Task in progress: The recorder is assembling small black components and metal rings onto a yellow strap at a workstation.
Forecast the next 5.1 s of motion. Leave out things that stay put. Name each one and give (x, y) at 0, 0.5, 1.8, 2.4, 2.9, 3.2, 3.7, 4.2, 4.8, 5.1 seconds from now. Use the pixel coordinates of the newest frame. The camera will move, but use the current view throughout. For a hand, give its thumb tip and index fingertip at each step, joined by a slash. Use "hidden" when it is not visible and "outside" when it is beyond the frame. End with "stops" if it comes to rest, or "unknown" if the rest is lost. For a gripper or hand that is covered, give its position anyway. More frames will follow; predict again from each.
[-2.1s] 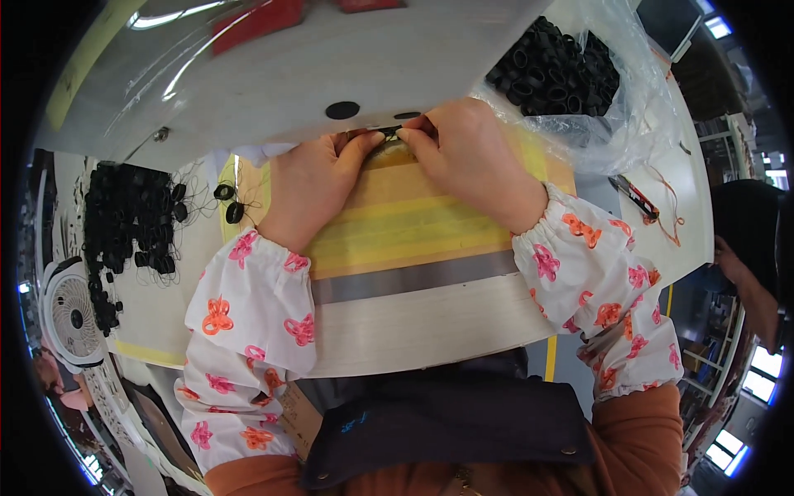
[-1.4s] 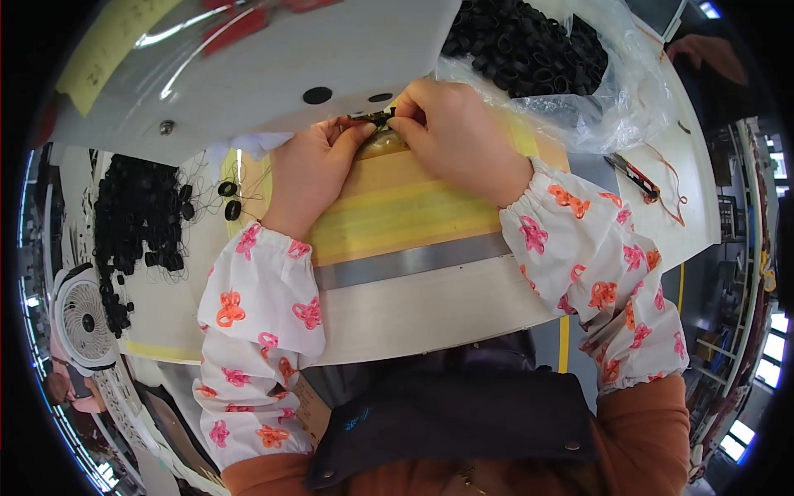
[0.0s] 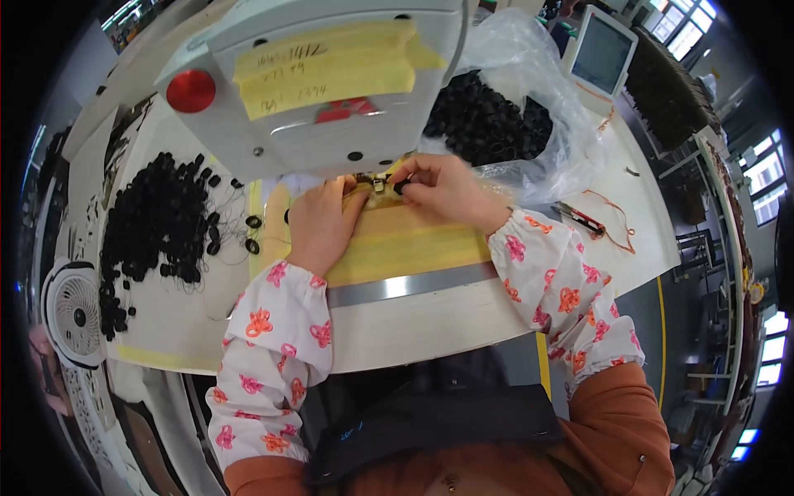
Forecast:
small black loop: (402, 186) (376, 188) (367, 198) (373, 188) (372, 187) (370, 191) (376, 185) (297, 226) stops
small black loop: hidden hidden hidden hidden hidden hidden hidden hidden (374, 268) (374, 207)
left hand: (361, 192)/(350, 187) (364, 197)/(358, 192) (372, 206)/(363, 196) (366, 194)/(360, 193) (368, 195)/(351, 200) (364, 192)/(352, 200) (367, 187)/(351, 191) (373, 227)/(379, 215) (371, 202)/(376, 197) (366, 210)/(365, 203)
right hand: (407, 189)/(396, 181) (399, 198)/(390, 185) (384, 203)/(387, 193) (388, 188)/(390, 187) (390, 190)/(401, 187) (386, 190)/(397, 188) (386, 186)/(398, 184) (381, 202)/(388, 193) (378, 263)/(374, 255) (383, 204)/(383, 201)

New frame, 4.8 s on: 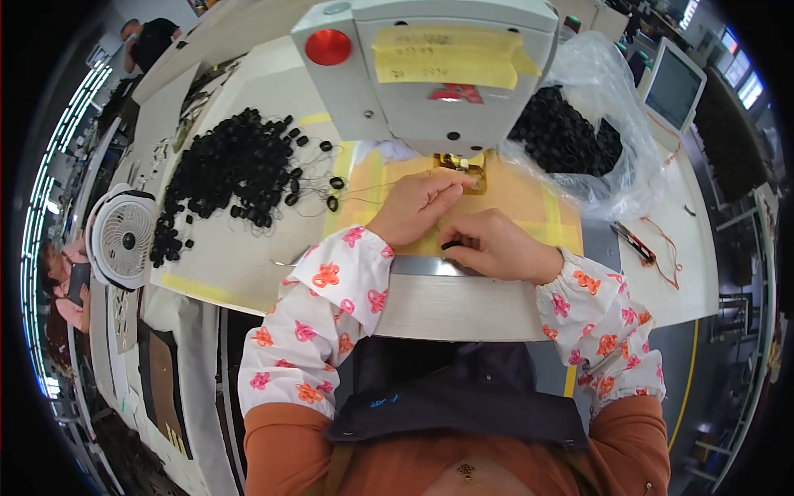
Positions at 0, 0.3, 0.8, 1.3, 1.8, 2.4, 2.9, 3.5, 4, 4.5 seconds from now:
small black loop: (452, 246) (463, 189) (465, 175) (467, 174) (472, 170) (470, 171) (472, 174) (383, 190) stops
left hand: (459, 186)/(463, 183) (451, 193)/(450, 187) (453, 185)/(447, 181) (452, 180)/(445, 181) (457, 182)/(443, 182) (458, 178)/(430, 194) (453, 176)/(443, 182) (353, 192)/(342, 200) (439, 184)/(431, 170) (447, 178)/(439, 175)
right hand: (454, 243)/(451, 235) (468, 191)/(468, 188) (471, 184)/(477, 179) unknown

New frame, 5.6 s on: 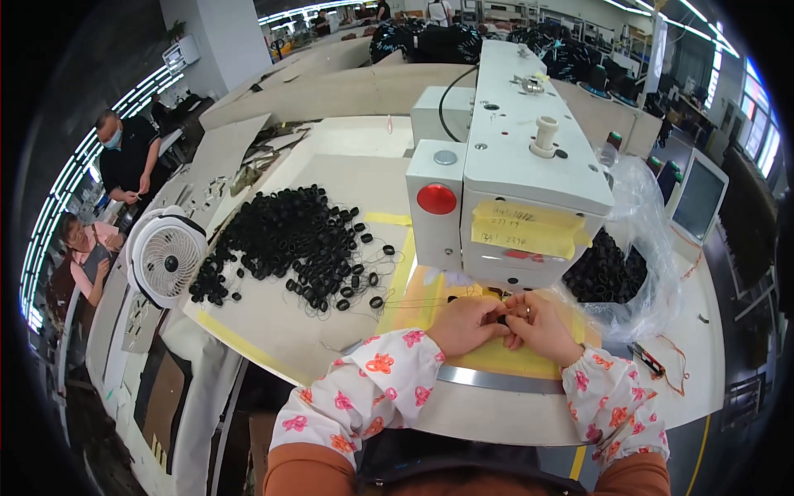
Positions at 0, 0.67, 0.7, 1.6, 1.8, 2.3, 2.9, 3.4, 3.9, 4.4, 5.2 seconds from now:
small black loop: (502, 319) (502, 309) (502, 306) (504, 292) (501, 295) (503, 290) (502, 284) (503, 296) hidden hidden hidden
small black loop: hidden hidden hidden hidden hidden hidden hidden hidden hidden (502, 313) (500, 293)
left hand: (504, 331)/(503, 316) (501, 321)/(497, 316) (498, 317)/(497, 308) (496, 293)/(489, 292) (494, 296)/(486, 292) (493, 293)/(481, 289) (494, 286)/(482, 286) (491, 295)/(483, 291) (494, 319)/(499, 312) (495, 311)/(493, 305) (496, 298)/(488, 295)
right hand: (507, 321)/(507, 308) (508, 324)/(514, 314) (508, 318)/(513, 308) (514, 295)/(517, 292) (512, 297)/(516, 293) (519, 295)/(524, 294) (513, 286)/(518, 284) (513, 301)/(519, 297) (505, 308)/(511, 305) (505, 328)/(507, 322) (512, 299)/(517, 297)

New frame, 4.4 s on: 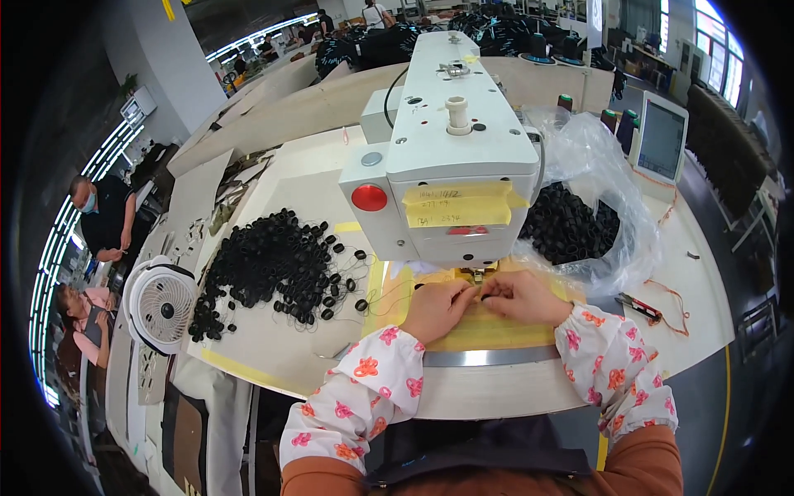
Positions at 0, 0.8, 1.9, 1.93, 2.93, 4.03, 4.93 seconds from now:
small black loop: (481, 295) (477, 274) (480, 277) (480, 277) (475, 276) (416, 286) (416, 286)
left hand: (472, 295)/(469, 289) (471, 282)/(463, 281) (469, 279)/(462, 281) (469, 280)/(463, 281) (465, 278)/(455, 283) (470, 284)/(454, 271) (480, 293)/(468, 291)
right hand: (485, 308)/(486, 302) (486, 279)/(490, 276) (490, 278)/(497, 275) (490, 279)/(497, 276) (481, 277)/(488, 276) (523, 240)/(521, 230) (487, 296)/(486, 283)

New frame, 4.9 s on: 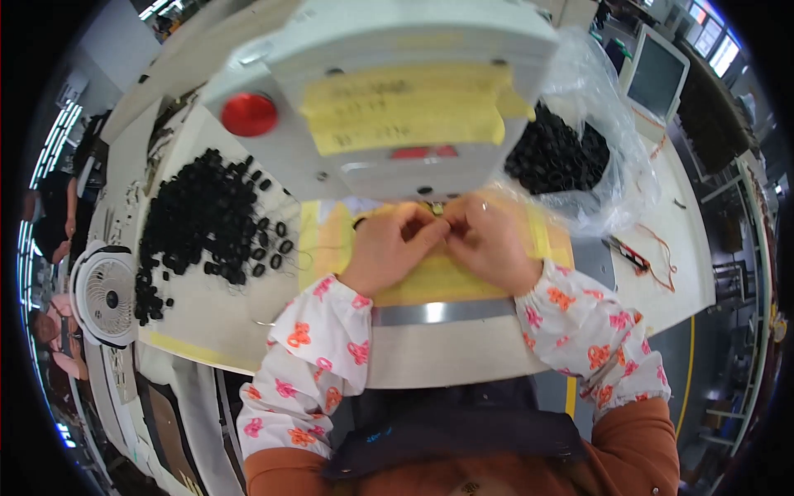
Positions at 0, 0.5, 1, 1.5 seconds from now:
left hand: (443, 229)/(428, 224) (437, 239)/(429, 231) (433, 227)/(426, 216) (427, 210)/(418, 208)
right hand: (451, 232)/(450, 217) (441, 244)/(436, 233) (450, 220)/(452, 212) (452, 208)/(456, 205)

